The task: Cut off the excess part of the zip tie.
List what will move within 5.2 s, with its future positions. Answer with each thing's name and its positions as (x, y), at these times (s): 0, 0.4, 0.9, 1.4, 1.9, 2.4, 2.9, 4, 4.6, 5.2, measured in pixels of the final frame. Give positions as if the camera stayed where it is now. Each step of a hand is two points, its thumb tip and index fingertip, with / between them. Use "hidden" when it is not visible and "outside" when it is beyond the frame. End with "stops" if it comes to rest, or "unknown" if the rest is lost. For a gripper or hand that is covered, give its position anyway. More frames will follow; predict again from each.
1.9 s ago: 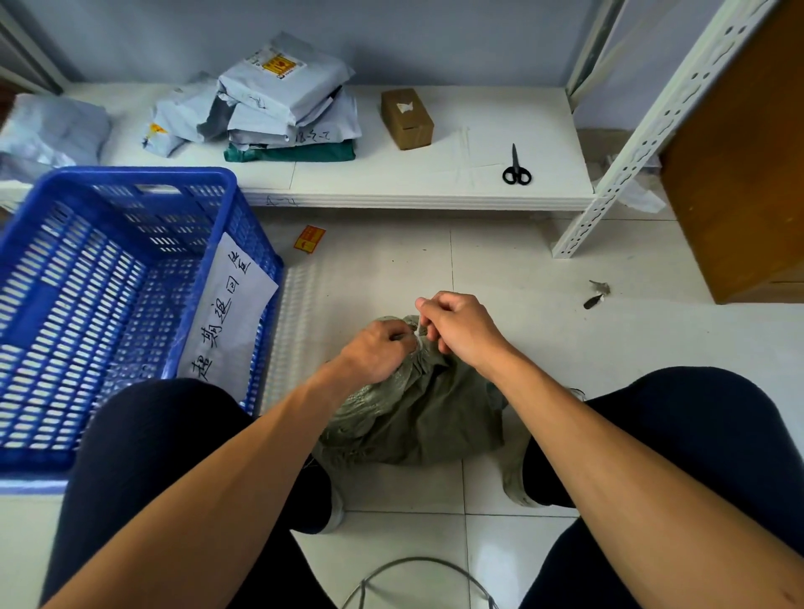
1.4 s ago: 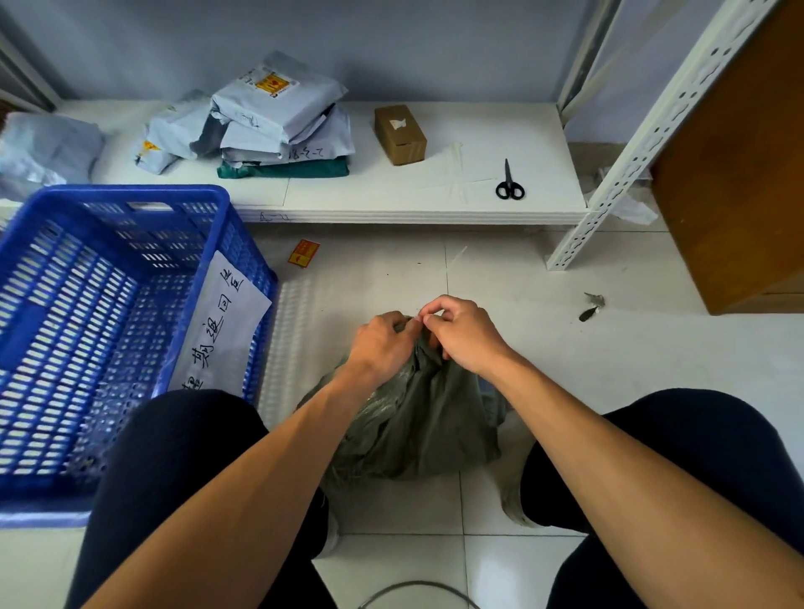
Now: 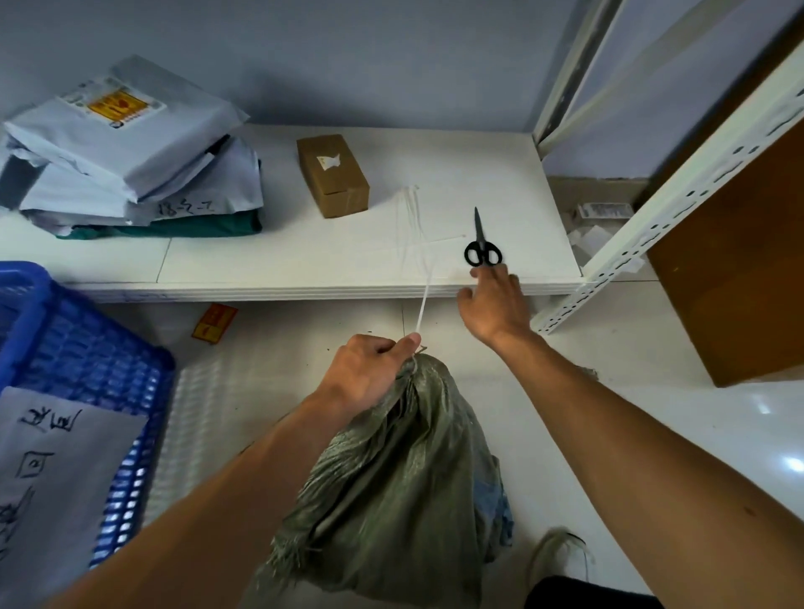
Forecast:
green woven bag: (402, 483) (397, 479) (391, 488) (379, 586) outside outside outside outside outside outside
white zip tie: (420, 324) (413, 327) (410, 331) (381, 403) outside outside outside outside outside outside
black-handled scissors: (481, 245) (478, 248) (476, 271) (460, 358) outside outside outside outside outside outside
left hand: (416, 331)/(384, 371) (411, 330)/(397, 369) (404, 338)/(391, 371) (397, 438)/(382, 449) outside outside outside outside outside outside
right hand: (468, 286)/(475, 272) (471, 284)/(477, 260) (472, 289)/(476, 290) (461, 376)/(474, 374) outside outside outside outside outside outside

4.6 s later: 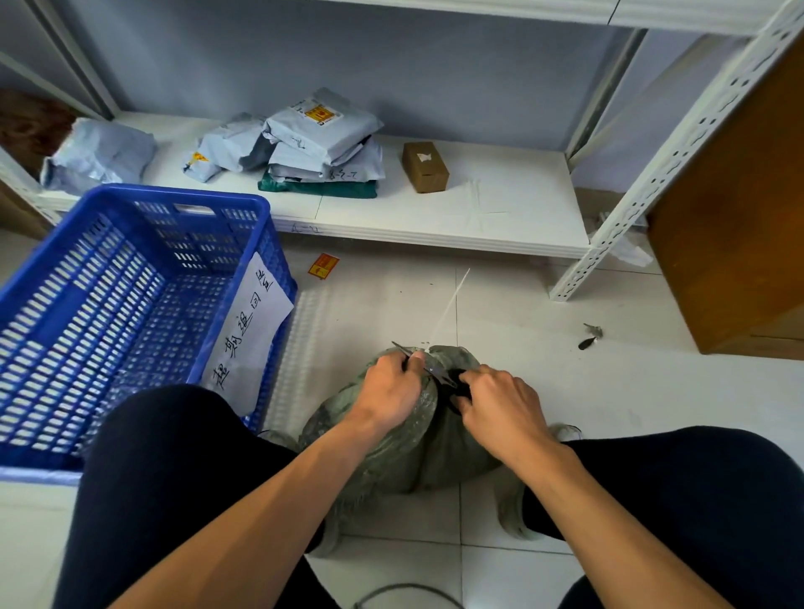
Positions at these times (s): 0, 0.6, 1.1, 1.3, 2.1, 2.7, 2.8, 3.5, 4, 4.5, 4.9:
green woven bag: (412, 433) (409, 430) (417, 445) (416, 446) (426, 455) (433, 448) (435, 448) (420, 424) stops
white zip tie: (427, 344) (422, 358) (418, 369) (423, 377) (441, 381) (442, 373) (444, 374) (449, 358) (422, 345) stops
black-handled scissors: (446, 379) (470, 377) (453, 356) (445, 356) (460, 345) (461, 341) (461, 341) (482, 320) (486, 344) (462, 379) (464, 379)
left hand: (419, 347)/(416, 379) (403, 357)/(375, 350) (410, 381)/(409, 369) (418, 391)/(417, 380) (441, 384)/(412, 392) (444, 388)/(422, 384) (446, 387)/(439, 384) (435, 350)/(430, 366) (411, 337)/(413, 348) (406, 333)/(406, 345) (412, 337)/(417, 350)
right hand: (459, 391)/(462, 374) (457, 389)/(490, 401) (439, 379)/(448, 374) (430, 379)/(438, 368) (443, 360)/(448, 360) (446, 356)/(450, 358) (447, 356)/(450, 357) (467, 338)/(473, 335) (468, 357)/(486, 363) (448, 384)/(484, 413) (451, 387)/(483, 410)

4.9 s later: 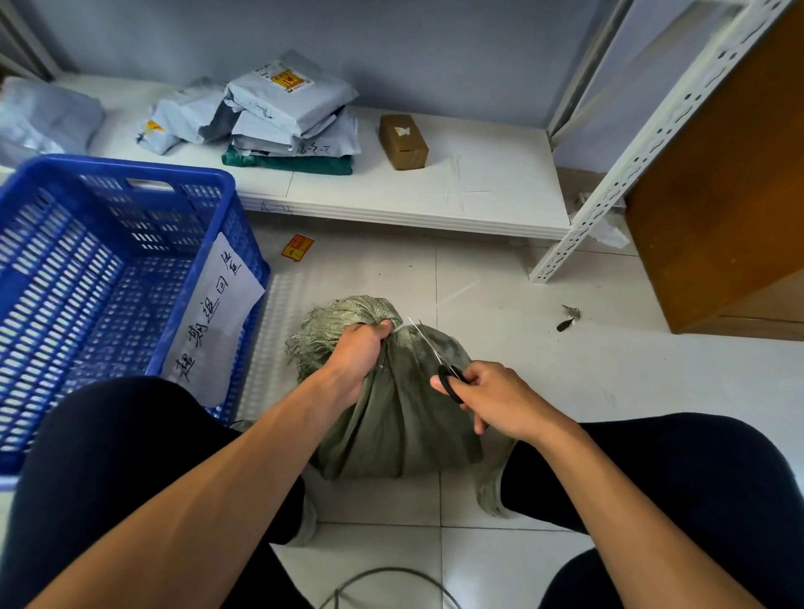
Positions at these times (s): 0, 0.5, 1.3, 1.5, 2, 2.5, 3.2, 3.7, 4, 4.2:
black-handled scissors: (443, 367) (440, 354) (434, 342) (426, 351) (424, 354) (423, 357) (423, 358) (446, 341) (449, 335) (433, 339)
left hand: (389, 323)/(395, 337) (414, 321)/(411, 336) (420, 315)/(406, 336) (411, 316)/(398, 344) (402, 318)/(396, 344) (403, 320)/(396, 341) (401, 320)/(395, 341) (402, 315)/(397, 332) (413, 304)/(407, 308) (403, 299)/(411, 308)
right hand: (430, 376)/(463, 397) (428, 359)/(440, 385) (431, 347)/(425, 380) (418, 353)/(418, 385) (414, 356)/(417, 388) (414, 363)/(416, 389) (415, 363)/(416, 389) (437, 339)/(434, 368) (432, 345)/(432, 351) (418, 356)/(421, 356)

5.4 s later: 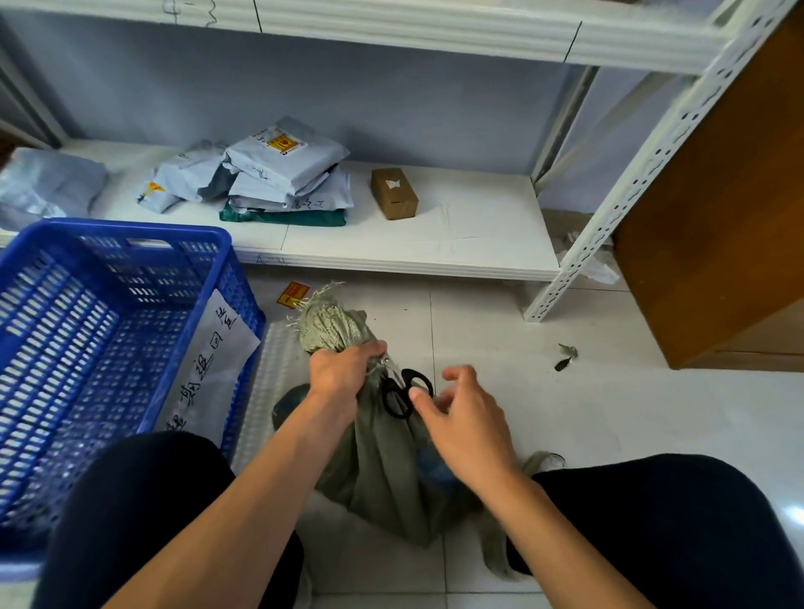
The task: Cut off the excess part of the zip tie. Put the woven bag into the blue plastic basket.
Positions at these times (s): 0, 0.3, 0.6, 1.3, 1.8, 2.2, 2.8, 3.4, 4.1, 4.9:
green woven bag: (383, 452) (383, 446) (387, 417) (388, 367) (385, 339) (381, 341) (380, 405) (401, 453) (406, 464) (299, 302)
white zip tie: (381, 364) (382, 359) (380, 349) (382, 305) (374, 285) (375, 286) hidden hidden hidden hidden
black-handled scissors: (402, 387) (404, 383) (430, 327) (431, 268) (422, 249) stops
left hand: (392, 341)/(371, 353) (394, 335)/(377, 346) (374, 314)/(378, 328) (368, 279)/(375, 289) (354, 263)/(364, 272) (360, 264)/(366, 272) (407, 320)/(394, 336) (423, 380)/(399, 351) (417, 359)/(406, 283) (221, 312)/(181, 235)
right hand: (409, 390)/(434, 383) (419, 395)/(412, 406) (440, 347)/(431, 350) (437, 278)/(432, 282) (429, 257)/(424, 263) (426, 271)/(422, 281) (396, 356)/(406, 351) (415, 372)/(431, 367) (402, 356)/(392, 359) (172, 20)/(149, 17)

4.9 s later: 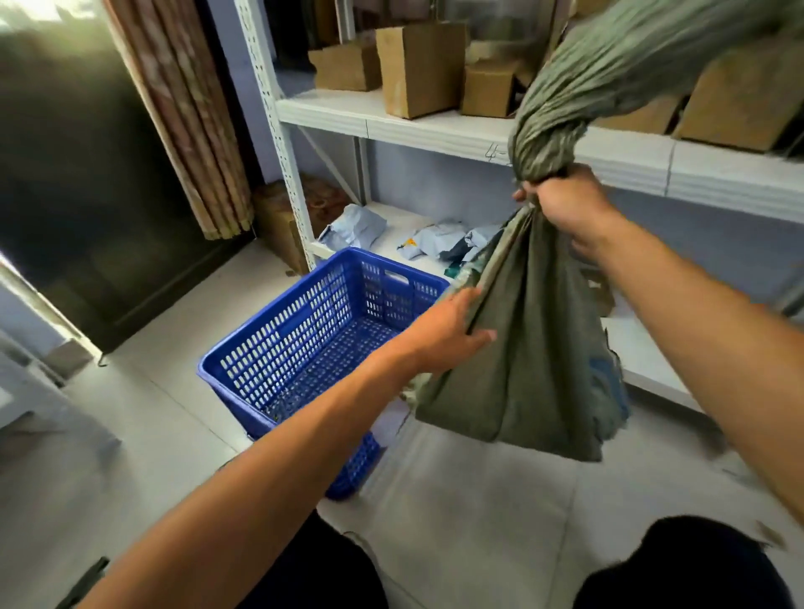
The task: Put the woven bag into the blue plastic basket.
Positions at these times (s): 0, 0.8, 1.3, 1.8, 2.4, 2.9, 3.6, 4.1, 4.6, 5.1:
green woven bag: (528, 345) (327, 232) (315, 280) (317, 279) (338, 331) (339, 363) (311, 363) (307, 350) (306, 354) (311, 360)
blue plastic basket: (327, 352) (327, 352) (327, 352) (327, 352) (327, 352) (344, 368) (340, 369) (340, 377) (346, 372) (348, 371)
left hand: (492, 333)/(481, 287) (297, 185)/(274, 164) (301, 233)/(282, 220) (303, 234)/(290, 246) (317, 332)/(318, 333) (329, 434)/(326, 432) (253, 444)/(254, 436) (298, 435)/(290, 417) (308, 397)/(295, 370) (311, 396)/(297, 380)
right hand: (527, 190)/(516, 187) (331, 41)/(341, 39) (311, 145)/(310, 144) (308, 163)/(305, 171) (337, 261)/(337, 263) (352, 303)/(363, 303) (327, 312)/(338, 315) (309, 281)/(308, 285) (296, 292)/(296, 297) (303, 297)/(326, 302)

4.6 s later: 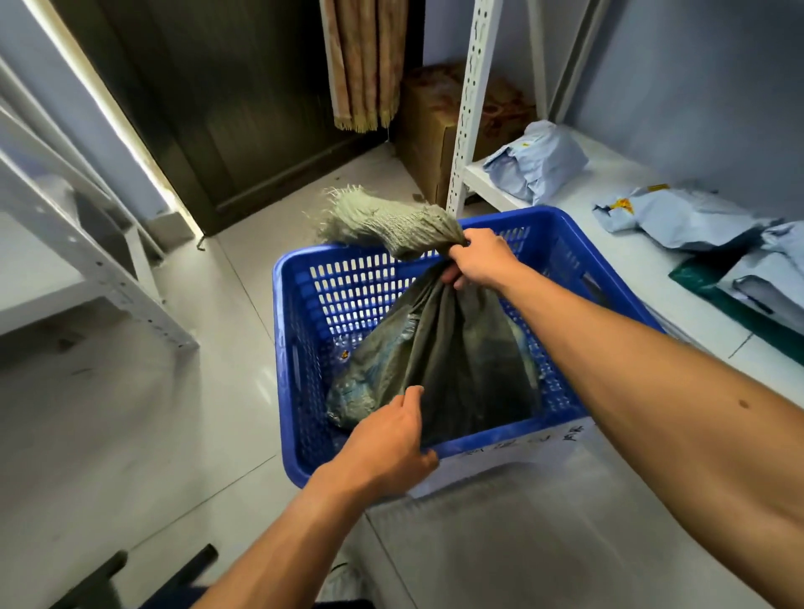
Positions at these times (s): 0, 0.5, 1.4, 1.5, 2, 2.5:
blue plastic basket: (452, 345) (457, 349) (451, 345) (452, 346) (463, 348) (471, 336)
left hand: (438, 448)/(423, 382) (444, 449)/(423, 400) (440, 443)/(420, 428) (440, 440)/(420, 427) (437, 452)/(417, 448) (455, 448)/(439, 438)
right hand: (455, 250)/(449, 256) (463, 262)/(493, 278) (484, 252)/(500, 276) (476, 255)/(502, 279) (490, 334)/(513, 327) (479, 271)/(479, 270)

